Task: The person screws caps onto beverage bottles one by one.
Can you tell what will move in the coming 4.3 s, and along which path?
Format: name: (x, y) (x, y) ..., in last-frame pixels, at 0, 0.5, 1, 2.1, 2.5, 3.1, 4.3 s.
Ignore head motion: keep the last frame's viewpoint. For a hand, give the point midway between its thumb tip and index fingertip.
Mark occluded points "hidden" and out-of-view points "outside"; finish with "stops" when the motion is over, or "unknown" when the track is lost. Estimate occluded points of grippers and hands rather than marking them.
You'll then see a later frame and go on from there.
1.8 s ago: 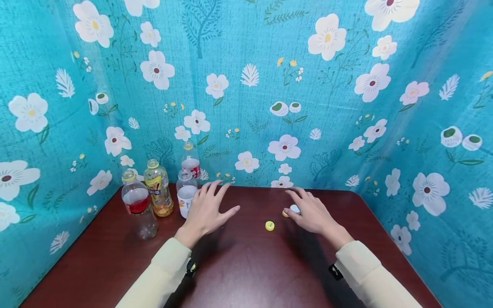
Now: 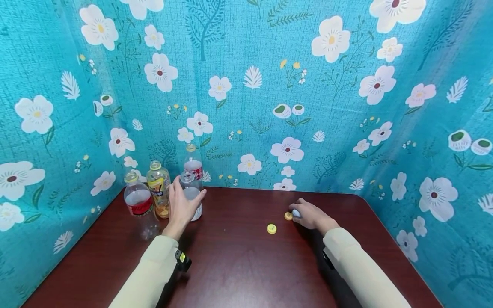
clear bottle with white label: (191, 196) (191, 195) (195, 197) (208, 201) (216, 203) (224, 208) (238, 213)
white bottle cap: (296, 213) (297, 214) (298, 214) (288, 201) (287, 197) (280, 199) (263, 198)
left hand: (195, 183) (194, 184) (200, 185) (218, 191) (226, 194) (236, 199) (252, 207)
right hand: (295, 215) (298, 216) (298, 215) (289, 203) (287, 198) (280, 201) (265, 201)

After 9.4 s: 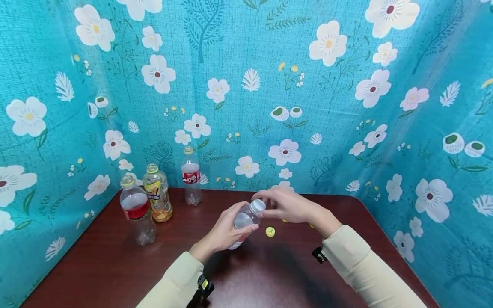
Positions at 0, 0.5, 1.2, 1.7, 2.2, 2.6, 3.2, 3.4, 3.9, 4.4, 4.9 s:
clear bottle with white label: (245, 222) (244, 221) (244, 222) (244, 222) (243, 223) (240, 221) (241, 222) (241, 221) (240, 212) (235, 199) (232, 185)
white bottle cap: (258, 206) (256, 205) (258, 206) (256, 206) (255, 205) (252, 205) (252, 204) (252, 204) (249, 193) (237, 177) (234, 166)
left hand: (259, 215) (257, 215) (258, 216) (258, 216) (256, 215) (255, 214) (255, 215) (255, 214) (252, 202) (243, 186) (238, 173)
right hand: (259, 211) (258, 206) (258, 211) (258, 210) (254, 210) (253, 209) (250, 208) (251, 207) (261, 199) (284, 204) (306, 215)

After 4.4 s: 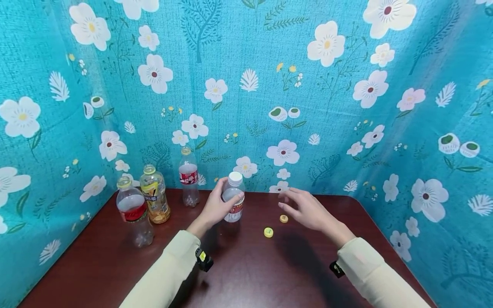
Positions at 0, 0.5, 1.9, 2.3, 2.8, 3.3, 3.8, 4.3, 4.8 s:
clear bottle with white label: (233, 199) (231, 185) stops
white bottle cap: (235, 178) (232, 166) (228, 162) stops
small cola bottle with red label: (189, 178) (189, 178) (189, 178) (189, 178) (189, 178) (189, 177) (188, 176) (191, 177) (196, 185)
yellow bottle cap: hidden hidden (312, 224) (312, 223) (313, 223) (314, 223) (315, 223) (307, 216) (299, 213)
left hand: (241, 186) (236, 174) (229, 168) (216, 171) (198, 171) (191, 170) (190, 169) (196, 171) (202, 178)
right hand: (282, 205) (304, 215) (311, 225) (312, 226) (312, 224) (314, 227) (314, 225) (308, 219) (300, 216)

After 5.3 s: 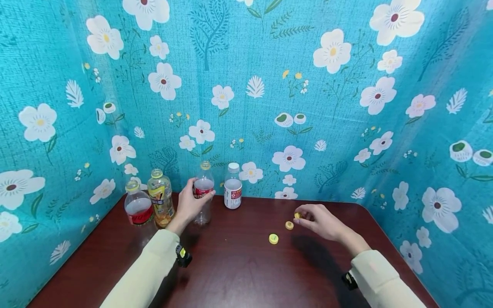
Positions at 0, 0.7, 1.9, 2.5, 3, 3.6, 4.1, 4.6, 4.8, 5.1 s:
small cola bottle with red label: (203, 192) (213, 199) (232, 205) (242, 212) (244, 213) (246, 215) stops
yellow bottle cap: (297, 216) (290, 214) (271, 201) (267, 191) (265, 190) (263, 192) (264, 194) stops
left hand: (208, 185) (221, 192) (241, 200) (253, 208) (255, 211) (258, 213) stops
right hand: (298, 219) (291, 217) (271, 204) (268, 193) (267, 192) (265, 195) (266, 197) (267, 198) (270, 197) (275, 193)

